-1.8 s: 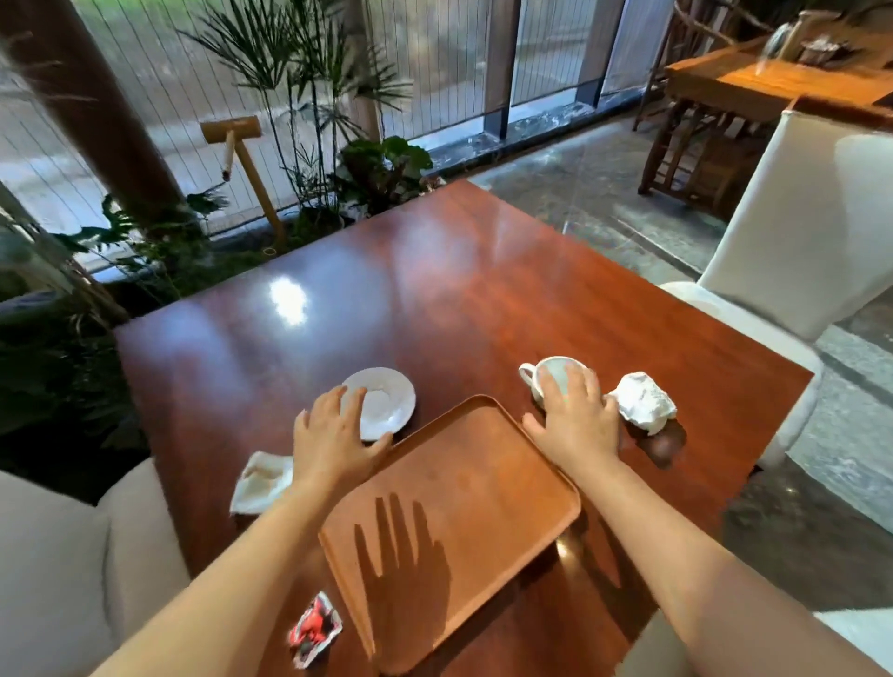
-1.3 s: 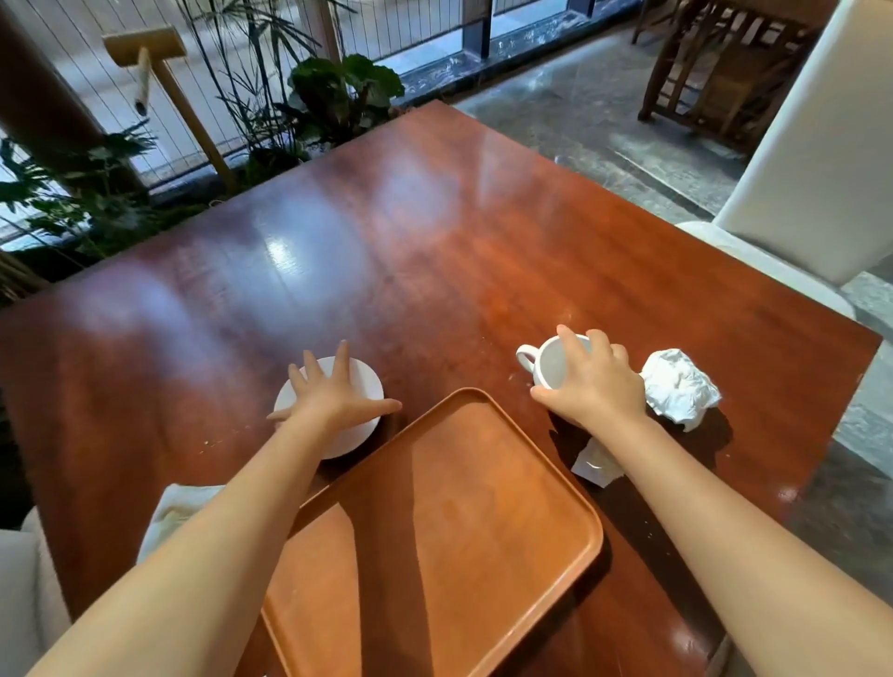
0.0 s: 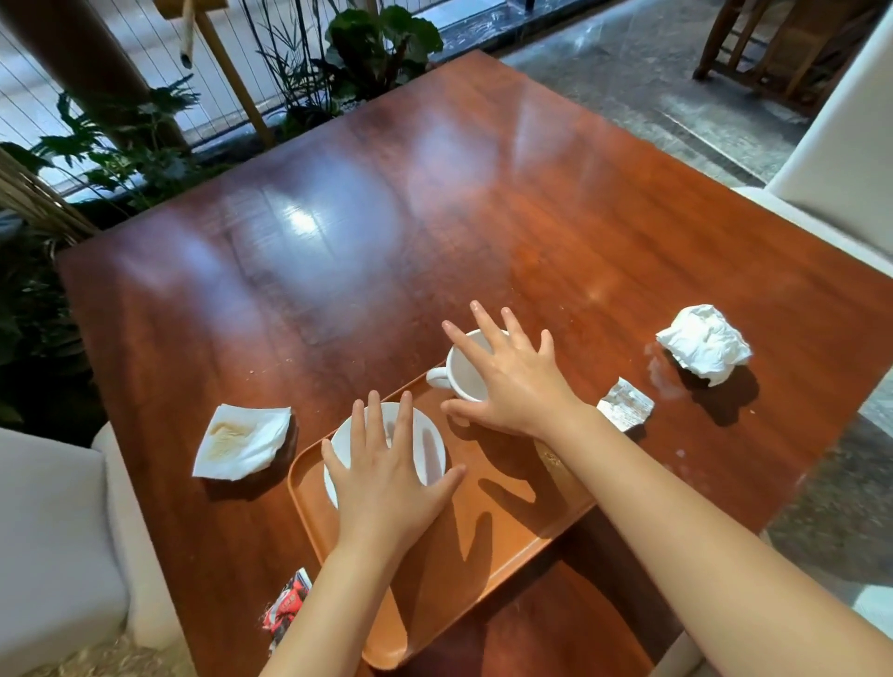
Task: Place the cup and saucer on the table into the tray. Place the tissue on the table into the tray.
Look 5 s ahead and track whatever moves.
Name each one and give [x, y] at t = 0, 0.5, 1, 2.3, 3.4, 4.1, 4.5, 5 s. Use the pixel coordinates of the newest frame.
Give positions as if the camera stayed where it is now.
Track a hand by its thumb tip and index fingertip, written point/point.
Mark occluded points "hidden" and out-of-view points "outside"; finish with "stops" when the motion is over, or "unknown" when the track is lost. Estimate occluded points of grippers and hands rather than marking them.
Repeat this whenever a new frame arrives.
large crumpled white tissue: [705, 343] [705, 343] [696, 338] [517, 462] [512, 459] [462, 481] stops
small flat white paper scrap: [625, 405] [625, 405] [631, 399] [480, 456] [478, 489] stops
stained white napkin: [241, 441] [241, 441] [241, 441] [241, 441] [241, 441] [241, 441] [253, 434] [247, 459]
red and black snack wrapper: [286, 607] [286, 607] [286, 607] [286, 607] [286, 607] [286, 607] [278, 635] [286, 625]
small crumpled tissue wad: hidden hidden hidden [621, 384] [561, 441] [503, 452] stops
left hand: [462, 453]/[403, 384] [571, 442]/[576, 412] [609, 445]/[630, 425] [500, 529]/[490, 476] [483, 556]/[484, 497] [257, 527]/[263, 491] [248, 473]/[262, 451] [243, 501]/[251, 470]
right hand: [442, 402]/[447, 318] [590, 333]/[586, 305] [698, 365]/[682, 347] [510, 486]/[509, 442] [503, 500]/[491, 466] [327, 571]/[317, 538] [287, 620]/[285, 611] [305, 635]/[294, 610]

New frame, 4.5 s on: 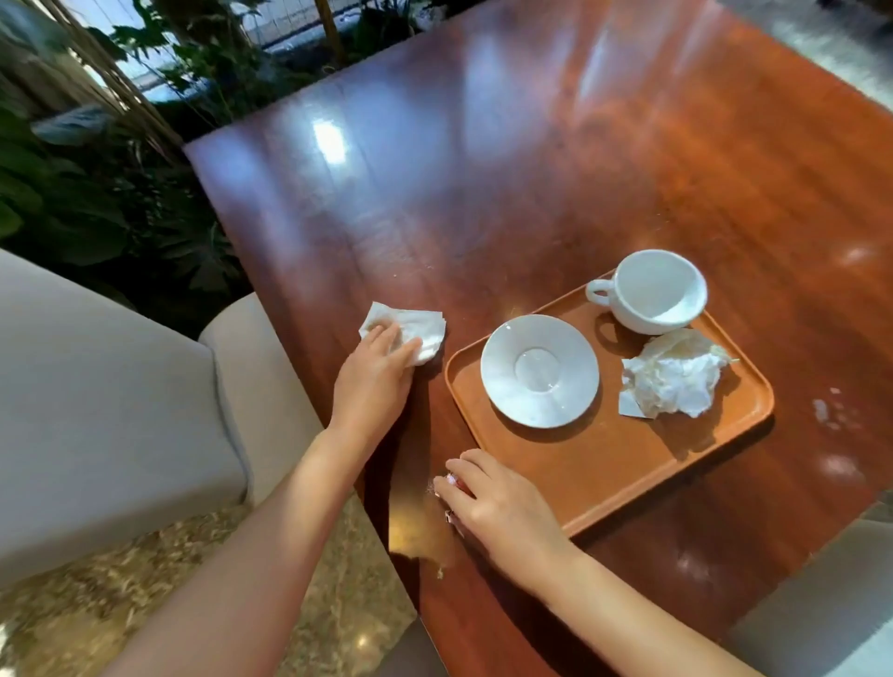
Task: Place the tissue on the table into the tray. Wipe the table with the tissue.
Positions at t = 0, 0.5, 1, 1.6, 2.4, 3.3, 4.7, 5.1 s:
brown plastic tray: [603, 402] [603, 402] [603, 402] [603, 402] [559, 348] [550, 337] stops
stained white napkin: [405, 332] [419, 350] [593, 409] [604, 440] [539, 385] outside [713, 566] [804, 434]
red and black snack wrapper: [452, 503] [472, 492] [574, 474] [500, 400] stops
left hand: [402, 366]/[411, 349] [416, 387]/[424, 360] [573, 444]/[589, 425] [601, 528]/[614, 506] [518, 453]/[520, 459] [648, 491]/[647, 443] stops
right hand: [460, 492]/[453, 486] [483, 504]/[473, 483] [594, 489]/[595, 462] [625, 475]/[616, 436] [560, 430]/[552, 409] outside [733, 596]/[698, 538] [820, 452]/[806, 409]

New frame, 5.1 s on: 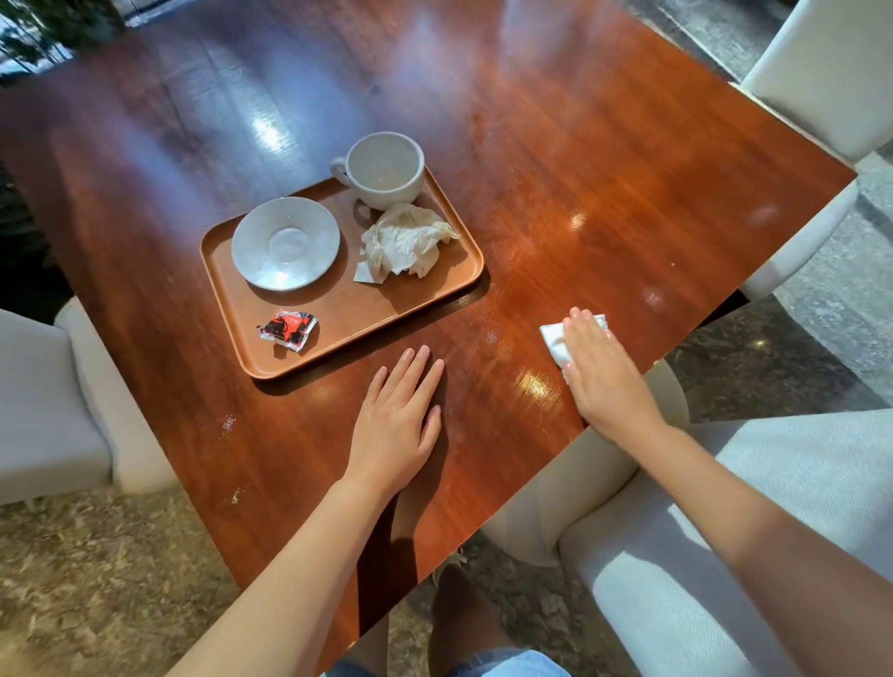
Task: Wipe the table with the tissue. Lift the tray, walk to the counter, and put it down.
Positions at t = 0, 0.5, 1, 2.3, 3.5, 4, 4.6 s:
brown plastic tray: [340, 269] [340, 269] [340, 269] [337, 267] [286, 309] [101, 433] outside
white cup: [384, 169] [384, 169] [384, 169] [384, 169] [310, 183] [62, 252] outside
white saucer: [285, 243] [285, 243] [285, 243] [285, 243] [210, 285] outside outside
large crumpled white tissue: [406, 241] [406, 241] [406, 241] [406, 241] [364, 262] [187, 346] outside
stained white napkin: [572, 339] [451, 482] [352, 279] [386, 272] [332, 309] [171, 414] outside
red and black snack wrapper: [287, 329] [287, 329] [287, 329] [287, 329] [227, 390] [30, 580] outside
left hand: [433, 404]/[436, 359] [416, 416]/[417, 368] [364, 447]/[363, 396] [222, 303]/[210, 282] [146, 378]/[132, 352] outside outside
right hand: [571, 349]/[579, 318] [455, 501]/[443, 454] [358, 306]/[362, 264] [453, 215]/[458, 188] [415, 248]/[398, 228] [294, 301]/[260, 285] outside

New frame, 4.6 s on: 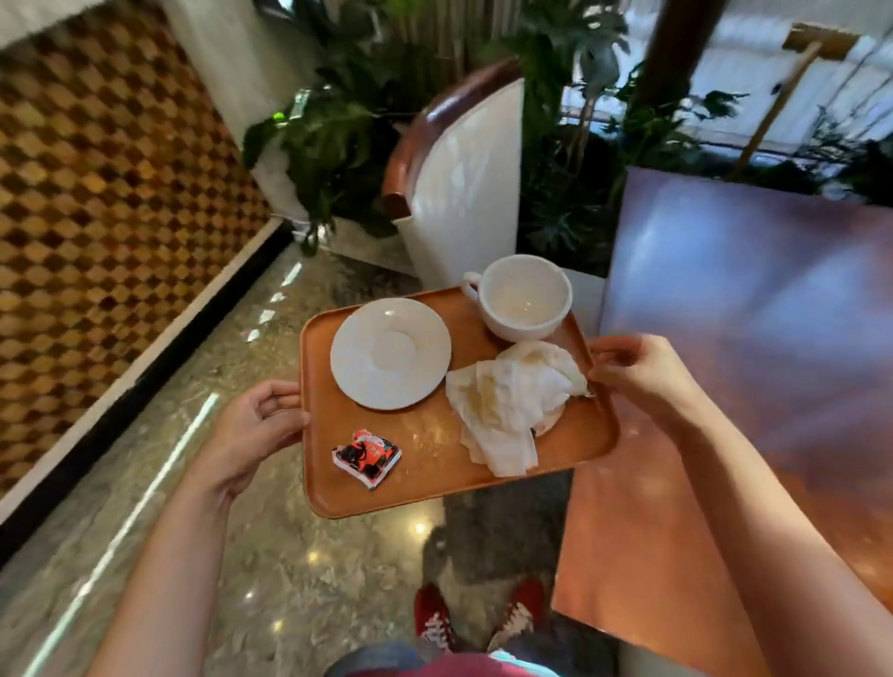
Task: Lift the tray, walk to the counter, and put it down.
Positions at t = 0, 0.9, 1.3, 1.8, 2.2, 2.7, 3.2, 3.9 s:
brown plastic tray: [453, 401] outside outside outside outside hidden hidden hidden
white cup: [523, 296] outside outside outside hidden hidden hidden hidden
white saucer: [391, 353] outside outside outside hidden hidden hidden hidden
large crumpled white tissue: [543, 381] outside outside outside outside hidden hidden hidden
stained white napkin: [493, 415] outside outside outside outside hidden hidden hidden
red and black snack wrapper: [367, 458] outside outside outside outside hidden hidden hidden
left hand: [309, 419]/[311, 394] outside outside outside unknown
right hand: [594, 377]/[576, 351] [77, 504]/[44, 507] outside outside outside outside unknown

